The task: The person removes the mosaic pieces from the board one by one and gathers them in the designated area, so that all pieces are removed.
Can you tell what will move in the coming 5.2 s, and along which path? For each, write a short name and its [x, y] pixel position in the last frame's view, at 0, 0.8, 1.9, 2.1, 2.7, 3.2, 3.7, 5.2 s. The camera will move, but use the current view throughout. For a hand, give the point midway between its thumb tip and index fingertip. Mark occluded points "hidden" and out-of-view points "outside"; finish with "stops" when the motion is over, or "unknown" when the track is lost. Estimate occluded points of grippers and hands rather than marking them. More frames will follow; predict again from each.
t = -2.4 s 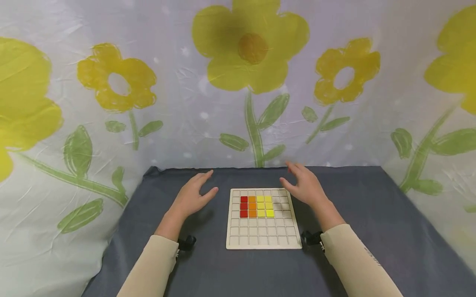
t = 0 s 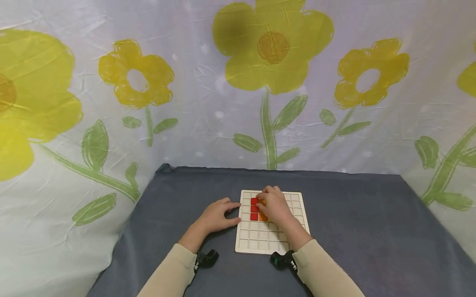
red square mosaic tile: [254, 201] [264, 190] [293, 184] [299, 185] [313, 194] [311, 203] [311, 204] hidden
right hand: [250, 200] [260, 190] [290, 183] [296, 183] [309, 192] [308, 200] [307, 203] [275, 185]

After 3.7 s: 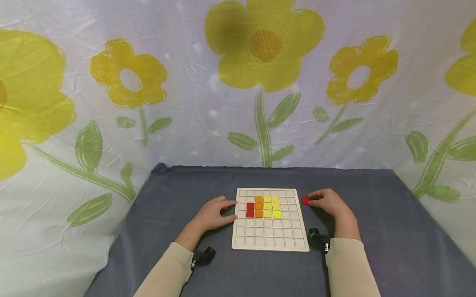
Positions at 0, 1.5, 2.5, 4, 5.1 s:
orange square mosaic tile: [259, 199] [259, 199] [258, 200] [281, 184] [316, 189]
right hand: [302, 199] [270, 183] [254, 200] [278, 183] [312, 189]

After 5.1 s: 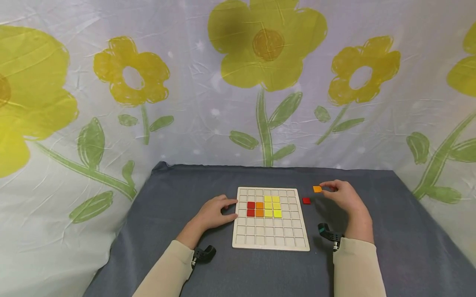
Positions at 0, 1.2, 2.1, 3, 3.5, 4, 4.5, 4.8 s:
orange square mosaic tile: [317, 189] [317, 200] hidden [318, 200] stops
right hand: [313, 188] [313, 197] [287, 186] [266, 194] [263, 199] [263, 197] stops

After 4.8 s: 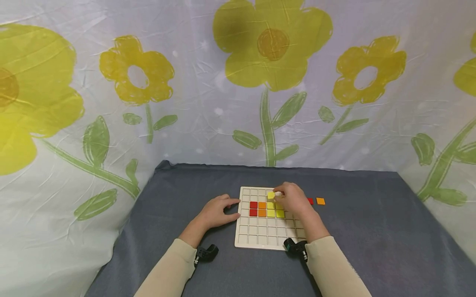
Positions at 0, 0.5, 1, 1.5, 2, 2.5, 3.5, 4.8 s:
yellow square mosaic tile: [271, 195] [279, 187] [293, 181] [309, 180] [327, 183] [337, 194] [334, 201] hidden
right hand: [267, 194] [276, 187] [290, 180] [305, 179] [323, 182] [333, 193] [331, 199] [293, 182]

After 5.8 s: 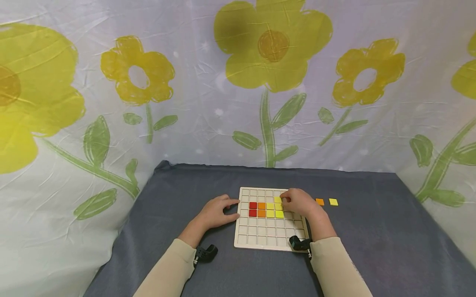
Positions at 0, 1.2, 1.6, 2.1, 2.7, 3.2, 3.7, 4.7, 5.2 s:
yellow square mosaic tile: [277, 200] [286, 187] [296, 181] [311, 179] [333, 181] [345, 191] [350, 200] stops
right hand: [275, 200] [283, 187] [293, 181] [308, 178] [328, 182] [341, 190] [347, 200] [341, 191] [320, 177]

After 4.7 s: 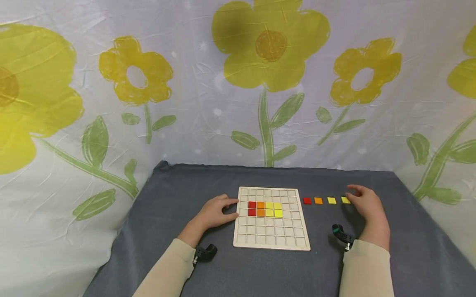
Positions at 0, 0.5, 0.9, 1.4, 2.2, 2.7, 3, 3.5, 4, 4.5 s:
red square mosaic tile: [252, 205] [252, 205] [252, 205] [252, 205] [252, 205] [252, 204] [252, 204] [254, 201] [263, 196] [280, 194]
right hand: [339, 190] [319, 176] [295, 174] [267, 184] [250, 205] [249, 203] [248, 203] [252, 200] [260, 196] [277, 194]

